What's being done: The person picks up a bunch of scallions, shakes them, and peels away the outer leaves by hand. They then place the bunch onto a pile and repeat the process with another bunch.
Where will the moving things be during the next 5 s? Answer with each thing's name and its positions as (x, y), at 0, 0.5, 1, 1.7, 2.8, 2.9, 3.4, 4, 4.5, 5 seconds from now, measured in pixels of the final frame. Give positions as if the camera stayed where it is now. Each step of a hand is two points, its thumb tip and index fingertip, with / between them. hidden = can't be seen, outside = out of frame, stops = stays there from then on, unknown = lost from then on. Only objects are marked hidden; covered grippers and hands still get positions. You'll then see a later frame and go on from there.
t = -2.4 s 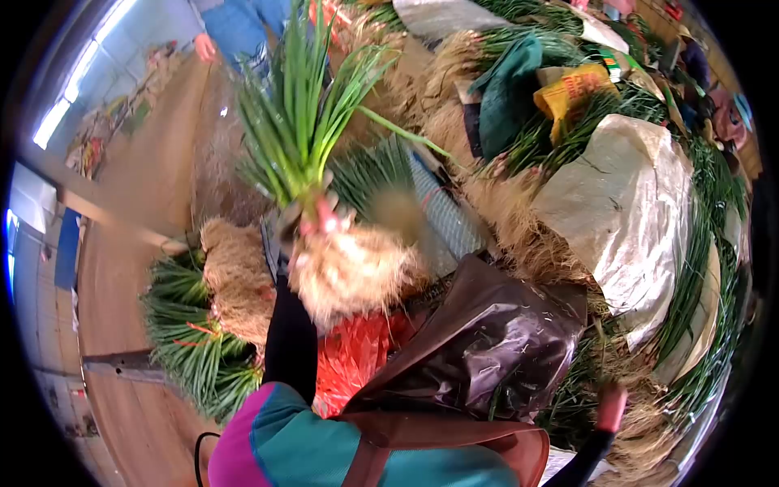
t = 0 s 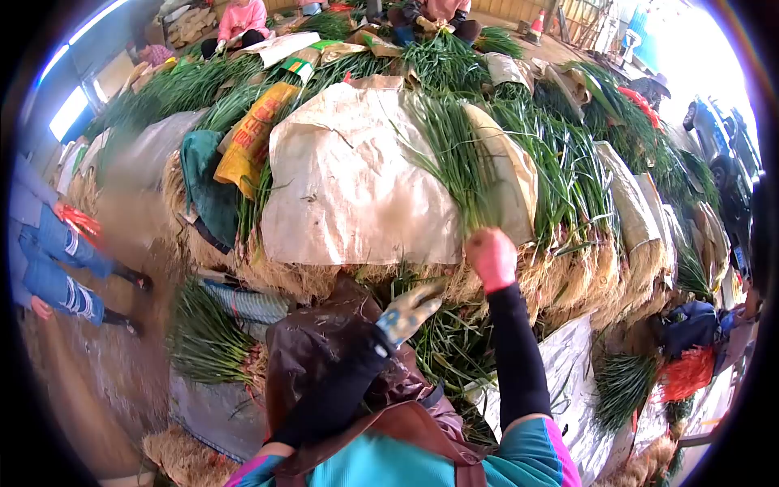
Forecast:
fanned bunch of scallions: (463, 177) (458, 223) (449, 237) (436, 263) (422, 260) (406, 252) (405, 257) (399, 256) (388, 248) (364, 254)
left hand: (442, 298)/(442, 274) (452, 298)/(460, 285) (416, 292)/(427, 287) (436, 301)/(434, 285) (423, 292)/(442, 287) (418, 282)/(426, 273) (414, 293)/(421, 298) (402, 292)/(413, 294) (398, 294)/(406, 295) (381, 282)/(394, 272)
right hand: (469, 248)/(471, 250) (474, 261)/(476, 265) (444, 257)/(442, 267) (451, 267)/(438, 269) (461, 258)/(471, 262) (451, 261)/(455, 262) (438, 278)/(436, 282) (467, 247)/(465, 251) (439, 233)/(441, 241) (444, 297)/(455, 294)

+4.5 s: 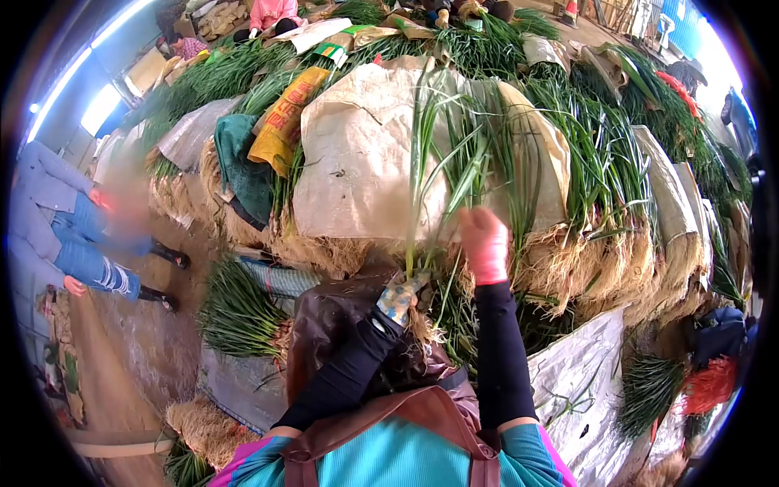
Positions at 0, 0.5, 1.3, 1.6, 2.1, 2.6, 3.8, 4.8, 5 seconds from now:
fanned bunch of scallions: (414, 225) (389, 230) (413, 231) (407, 237) (402, 228) (392, 228) (370, 242) (359, 243) (357, 250)
left hand: (422, 271)/(430, 273) (403, 258)/(417, 249) (410, 276)/(430, 274) (408, 273)/(423, 270) (400, 268)/(417, 267) (398, 262)/(411, 263) (382, 286)/(394, 287) (362, 291)/(371, 295) (364, 281)/(378, 285)
right hand: (464, 210)/(466, 219) (470, 277)/(481, 275) (437, 233)/(428, 239) (438, 230)/(432, 231) (421, 241)/(424, 247) (442, 225)/(441, 231) (472, 186)/(464, 187) (385, 152)/(388, 153) (429, 140)/(435, 135)

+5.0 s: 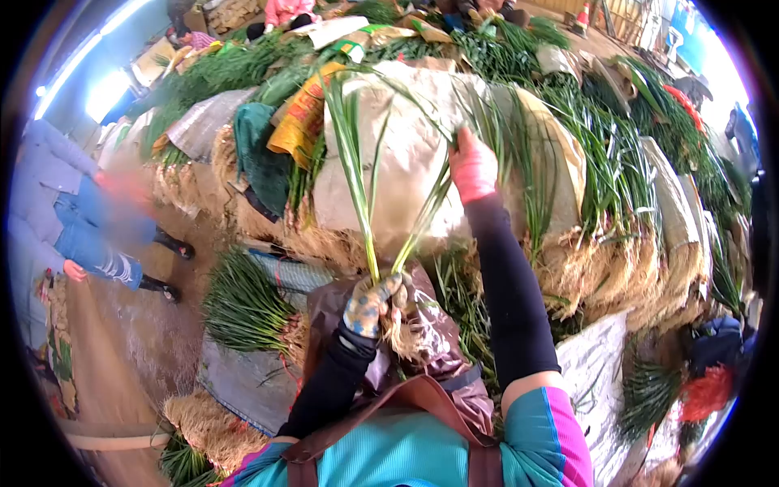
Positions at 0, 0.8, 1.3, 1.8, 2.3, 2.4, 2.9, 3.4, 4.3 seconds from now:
fanned bunch of scallions: (383, 237) (411, 231) (436, 227) (424, 217) (445, 237) (441, 235) (415, 236) (416, 233) (401, 215)
left hand: (393, 268)/(406, 272) (445, 249)/(454, 249) (455, 240)/(464, 248) (423, 230)/(432, 219) (449, 259)/(460, 261) (443, 258)/(456, 258) (414, 257)/(428, 254) (420, 255)/(430, 252) (399, 240)/(412, 217)
right hand: (454, 133)/(461, 129) (490, 200)/(497, 202) (482, 231)/(476, 238) (515, 298)/(521, 302) (487, 247)/(487, 250) (477, 240)/(466, 242) (514, 240)/(507, 243) (454, 235)/(461, 234) (470, 283)/(472, 281)

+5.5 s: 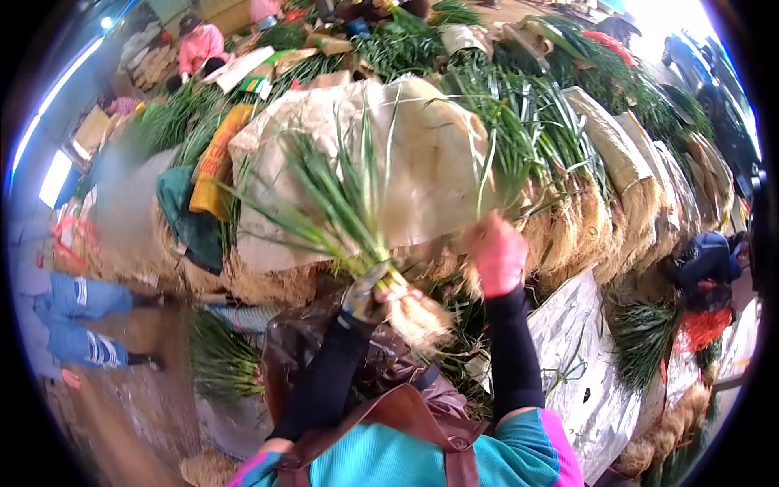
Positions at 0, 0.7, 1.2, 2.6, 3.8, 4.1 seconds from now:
fanned bunch of scallions: (363, 243) (364, 247) (300, 254) (284, 255) (182, 252) (170, 228)
large white woven sack: (331, 170) (331, 170) (348, 163) (541, 362) (559, 362) (559, 362)
left hand: (395, 256)/(408, 255) (374, 273)/(388, 270) (285, 284)/(299, 276) (281, 308)/(290, 304) (176, 271)/(180, 254) (189, 213)/(190, 214)
right hand: (468, 232)/(478, 240) (444, 236)/(435, 241) (476, 198)/(484, 191) (644, 428)/(652, 433) (345, 180)/(344, 146) (321, 190)/(311, 171)

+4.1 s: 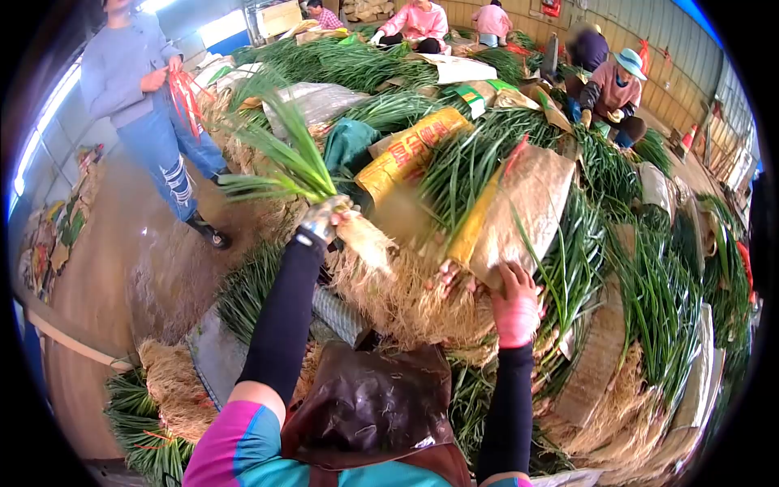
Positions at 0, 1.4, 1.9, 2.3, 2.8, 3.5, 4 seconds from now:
fanned bunch of scallions: (316, 192) (472, 368) (476, 392) (484, 394) (482, 391) (488, 386) (491, 386)
folded beige sack: (523, 209) (461, 206) stops
left hand: (348, 195)/(347, 195) (486, 391)/(496, 386) (485, 423)/(498, 417) (493, 421)/(499, 420) (479, 412)/(490, 410) (492, 408)/(498, 409) (488, 418)/(496, 419)
right hand: (502, 292)/(509, 270) (549, 450)/(552, 429) (536, 410)/(546, 411) (523, 413)/(519, 421) (487, 445)/(487, 443) (533, 409)/(537, 395) (507, 431)/(510, 422)

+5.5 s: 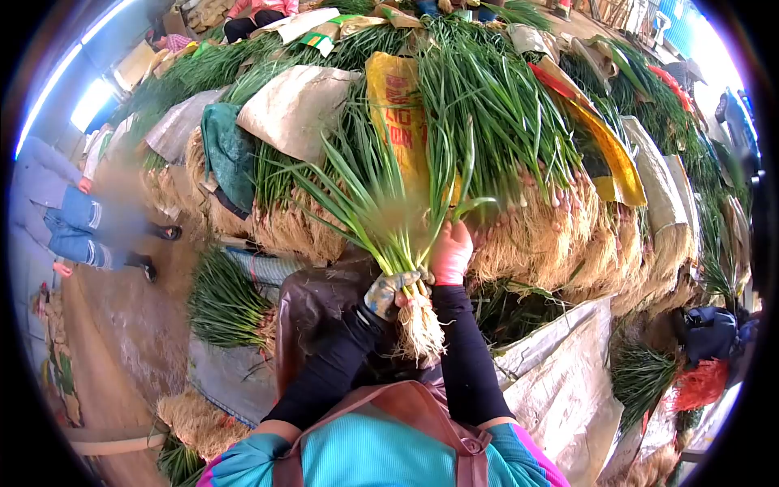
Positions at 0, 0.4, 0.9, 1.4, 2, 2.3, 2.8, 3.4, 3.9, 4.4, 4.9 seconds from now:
fanned bunch of scallions: (396, 237) (361, 232) (386, 234) (367, 237) (392, 237) (379, 239) (384, 236) (370, 238) (377, 244) (361, 233) (370, 208)
left hand: (413, 272)/(424, 271) (378, 247)/(391, 243) (408, 254)/(421, 248) (375, 250)/(391, 245) (405, 255)/(420, 252) (387, 254)/(407, 250) (395, 252)/(411, 247) (380, 252)/(398, 245) (379, 254)/(389, 247) (366, 231)/(375, 223) (398, 231)/(411, 214)
right hand: (445, 217)/(444, 218) (470, 310)/(472, 310) (459, 245)/(469, 248) (449, 278)/(453, 276) (436, 262)/(436, 261) (466, 235)/(465, 236) (445, 273)/(444, 273) (457, 253)/(452, 251) (457, 280)/(437, 264) (445, 301)/(449, 274) (488, 233)/(496, 225)

